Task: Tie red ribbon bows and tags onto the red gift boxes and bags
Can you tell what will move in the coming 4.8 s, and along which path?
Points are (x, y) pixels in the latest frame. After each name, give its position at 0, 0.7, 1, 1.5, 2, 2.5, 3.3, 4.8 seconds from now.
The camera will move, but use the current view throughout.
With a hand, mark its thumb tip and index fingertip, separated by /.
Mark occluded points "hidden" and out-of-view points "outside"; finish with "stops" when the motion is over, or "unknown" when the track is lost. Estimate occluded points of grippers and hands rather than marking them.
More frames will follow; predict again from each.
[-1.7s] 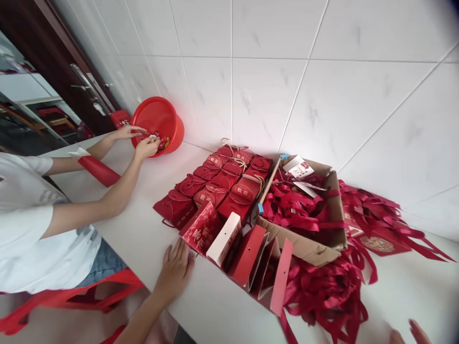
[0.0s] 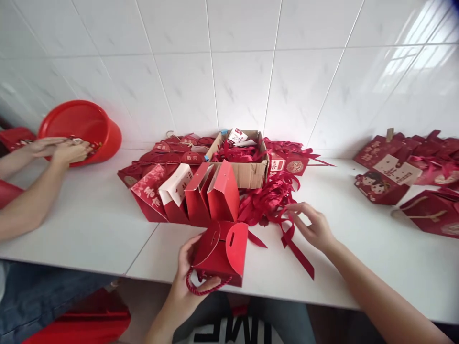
red gift box with rope handle: (221, 253) (227, 251) (239, 249) (239, 252) (239, 252) (238, 250) (242, 251) (241, 247)
red satin ribbon: hidden (249, 213) (250, 214) (284, 174) (284, 211) (256, 231) (262, 230) hidden
left hand: (216, 276)/(199, 235) (216, 291)/(218, 257) (220, 260)/(231, 247) (241, 226)/(243, 214) (213, 234)/(221, 229) (224, 244)/(232, 239) (237, 248)/(243, 250) (226, 245)/(231, 238)
right hand: (292, 215)/(286, 209) (257, 210)/(253, 216) (261, 214)/(256, 220) (287, 187)/(283, 185) (275, 216)/(281, 227) (262, 225)/(279, 234) (254, 231)/(270, 243) unknown

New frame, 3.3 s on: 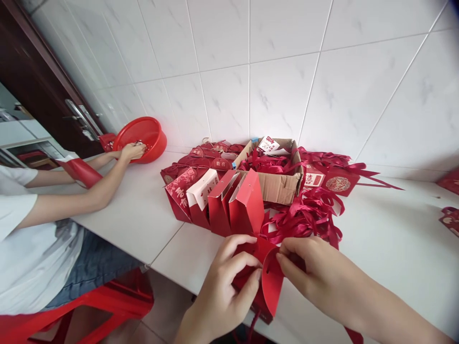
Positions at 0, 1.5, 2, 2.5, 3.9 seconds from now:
red gift box with rope handle: (260, 277) (260, 272) (270, 278) (275, 282) (265, 279)
red satin ribbon: (287, 256) hidden (305, 270) (298, 290) (268, 266)
left hand: (254, 271)/(262, 275) (242, 264)/(249, 257) (236, 259)/(242, 244) (245, 261)/(249, 245) (237, 265)/(232, 278)

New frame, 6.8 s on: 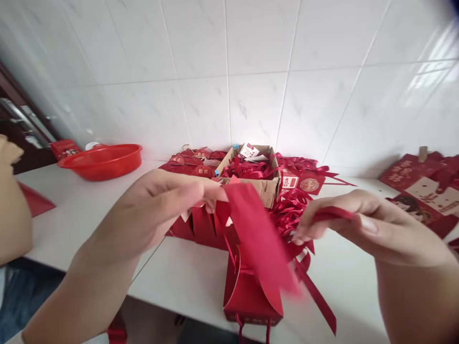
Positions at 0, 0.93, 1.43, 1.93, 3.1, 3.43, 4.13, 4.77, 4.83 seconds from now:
red gift box with rope handle: (252, 287) (252, 287) (265, 259) (272, 262) (272, 262) (272, 262) (272, 266) (271, 270) (271, 270)
red satin ribbon: (258, 234) (234, 204) (289, 206) (296, 188) (278, 199) (265, 234) (270, 248) (271, 257) (271, 257)
right hand: (351, 235)/(319, 239) (309, 193)/(327, 157) (315, 172)/(316, 172) (296, 193)/(285, 195) (298, 201)/(301, 201) (335, 218)/(342, 226) (288, 246)/(299, 247) (285, 255)/(299, 254) (287, 258)/(301, 254)

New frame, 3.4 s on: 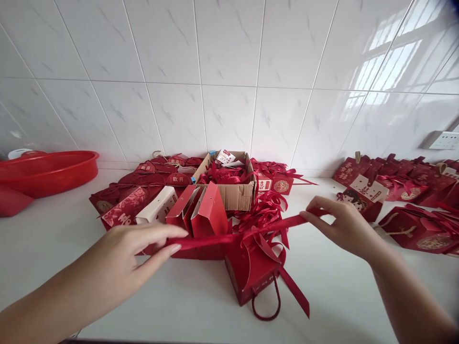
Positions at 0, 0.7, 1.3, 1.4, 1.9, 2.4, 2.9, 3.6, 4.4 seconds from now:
red gift box with rope handle: (252, 265) (252, 265) (252, 271) (252, 270) (254, 278) stops
red satin ribbon: (244, 236) (251, 251) (251, 257) (251, 257) (252, 255) (256, 246) (259, 252) (249, 262) (251, 260)
left hand: (180, 247)/(186, 237) (230, 258)/(225, 265) (242, 260)/(230, 265) (241, 259)/(225, 268) (217, 253)/(212, 267) (241, 248)/(252, 244) (247, 256)/(267, 251) (223, 257)/(228, 266) (236, 257)/(223, 274)
right hand: (302, 213)/(308, 219) (266, 244)/(275, 244) (264, 254)/(276, 251) (265, 256)/(277, 250) (282, 253)/(292, 264) (265, 244)/(265, 251) (264, 265)/(268, 266) (278, 265)/(284, 267) (275, 264)/(284, 265)

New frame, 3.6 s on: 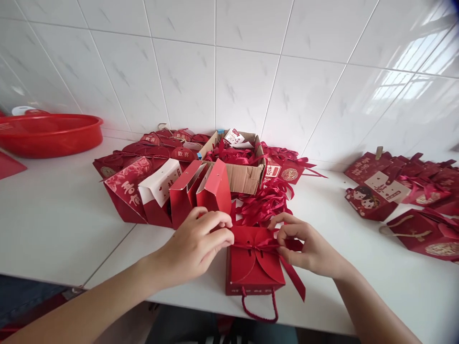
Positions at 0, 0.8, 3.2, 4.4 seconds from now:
red satin ribbon: (255, 245) (257, 243) outside hidden
left hand: (225, 236)/(230, 245) (239, 237)/(224, 252) (205, 250)/(205, 244) (191, 256)/(194, 255)
right hand: (280, 250)/(288, 253) (278, 249)/(288, 252) (214, 296)/(204, 295) (206, 285)/(200, 277)

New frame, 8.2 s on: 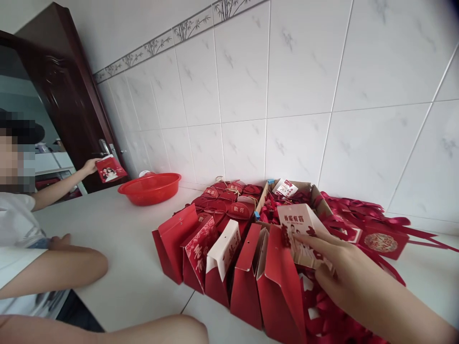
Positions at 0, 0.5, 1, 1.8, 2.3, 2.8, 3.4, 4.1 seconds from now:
red gift bag with window: (281, 287) (295, 292) (330, 272) (319, 260) (325, 275) (322, 271) (305, 250) (333, 265)
white tag with wedding couple print: (304, 232) (298, 207) (385, 171) (392, 167) (403, 165) (438, 167) (357, 210) (346, 234)
right hand: (313, 262)/(288, 240) (292, 261)/(282, 216) (367, 245)/(364, 186) (372, 209)/(378, 174) (397, 213)/(373, 190) (373, 218)/(393, 184) (381, 237)/(399, 175) (361, 215)/(373, 210)

